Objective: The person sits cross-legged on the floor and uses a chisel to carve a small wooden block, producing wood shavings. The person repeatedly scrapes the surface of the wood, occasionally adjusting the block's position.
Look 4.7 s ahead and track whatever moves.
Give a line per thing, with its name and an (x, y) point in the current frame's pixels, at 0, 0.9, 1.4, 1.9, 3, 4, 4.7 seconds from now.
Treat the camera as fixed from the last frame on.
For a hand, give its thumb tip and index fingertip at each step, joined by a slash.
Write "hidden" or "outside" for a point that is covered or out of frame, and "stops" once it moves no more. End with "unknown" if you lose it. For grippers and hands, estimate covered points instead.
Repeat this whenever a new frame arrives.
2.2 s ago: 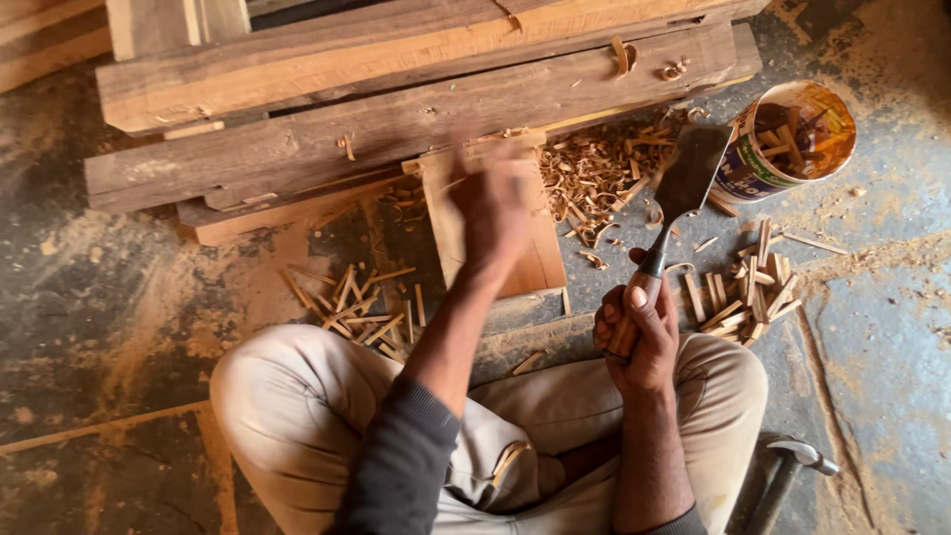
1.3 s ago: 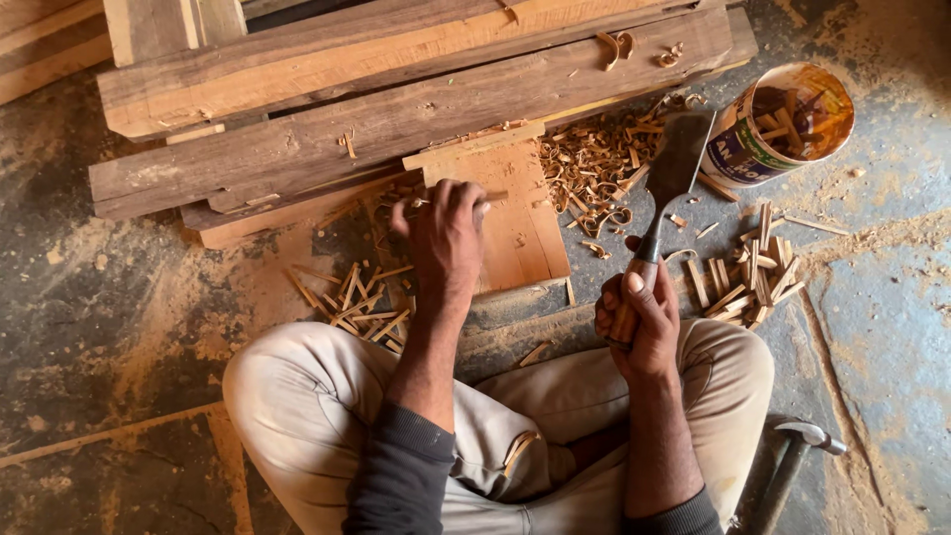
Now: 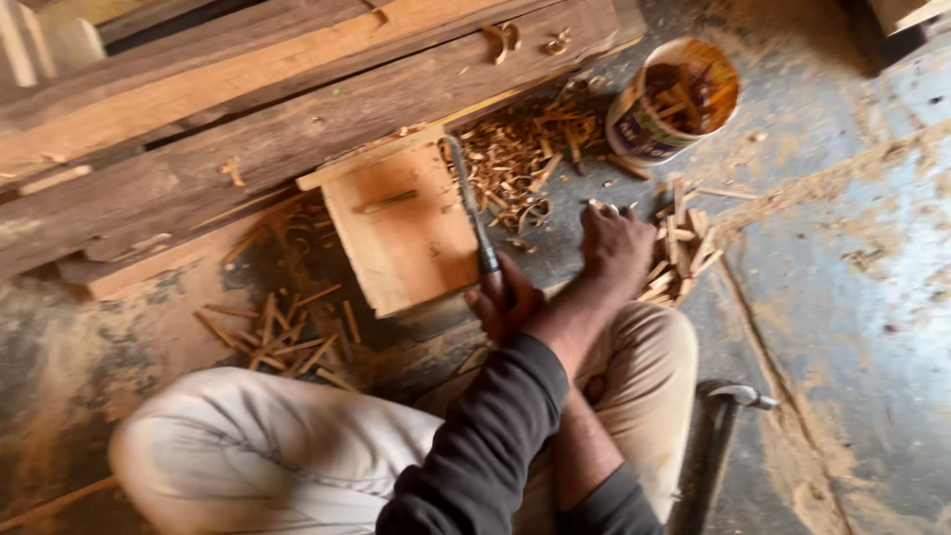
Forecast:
wide-blade chisel with wooden handle: (480, 238) (491, 229) (506, 233) (505, 233) (506, 234) (504, 245) (484, 281)
small wooden stick: hidden (455, 226) (417, 168) (406, 199) (399, 186) (410, 179) (416, 177)
left hand: (624, 251)/(631, 238) (428, 235)/(439, 213) (394, 205)/(404, 204) (384, 202)/(394, 192) (402, 206)/(399, 194) (424, 220)/(415, 190) (422, 236)/(420, 190)
right hand: (469, 293)/(493, 255) (479, 291)/(496, 247) (489, 291)/(509, 245) (487, 290)/(509, 243) (488, 291)/(510, 244) (494, 308)/(518, 260) (500, 336)/(509, 282)

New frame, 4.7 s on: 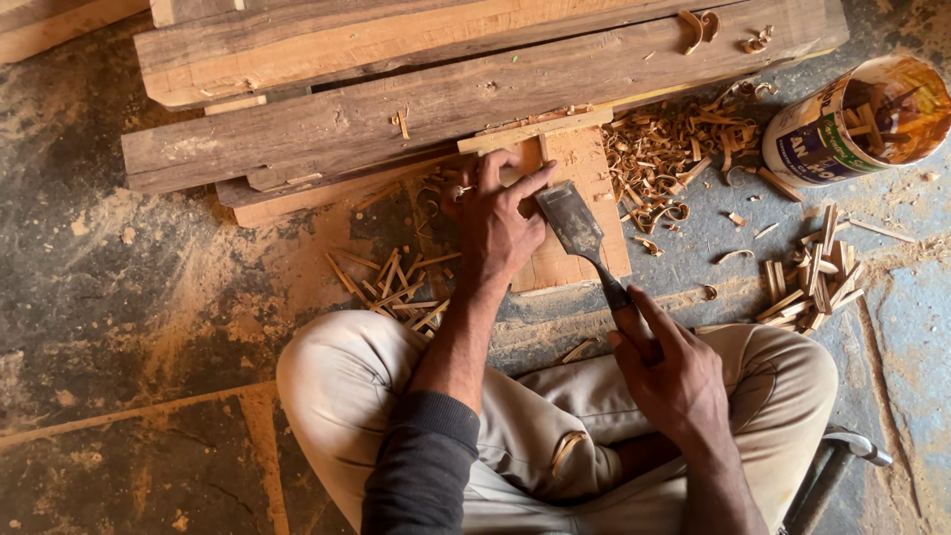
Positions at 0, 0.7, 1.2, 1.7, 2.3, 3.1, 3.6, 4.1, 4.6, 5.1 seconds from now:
wide-blade chisel with wooden handle: (606, 278) (606, 280) (591, 289) (588, 279) (580, 255) (642, 251) (657, 243) (652, 250) (605, 286) (591, 283)
left hand: (534, 220)/(546, 173) (535, 222)/(544, 176) (550, 208)/(538, 215) (550, 208)/(531, 189) (552, 212)/(527, 180) (559, 203)/(528, 181) (540, 180)/(517, 196) (556, 192)/(532, 172) (537, 220)/(536, 163) (537, 212)/(553, 184)
right hand: (614, 337)/(633, 284) (629, 342)/(635, 290) (595, 342)/(607, 296) (588, 333)/(603, 287) (579, 294)/(594, 250) (659, 289)/(656, 263) (657, 285)/(666, 256) (647, 302)/(668, 265) (614, 341)/(627, 295) (589, 339)/(606, 286)

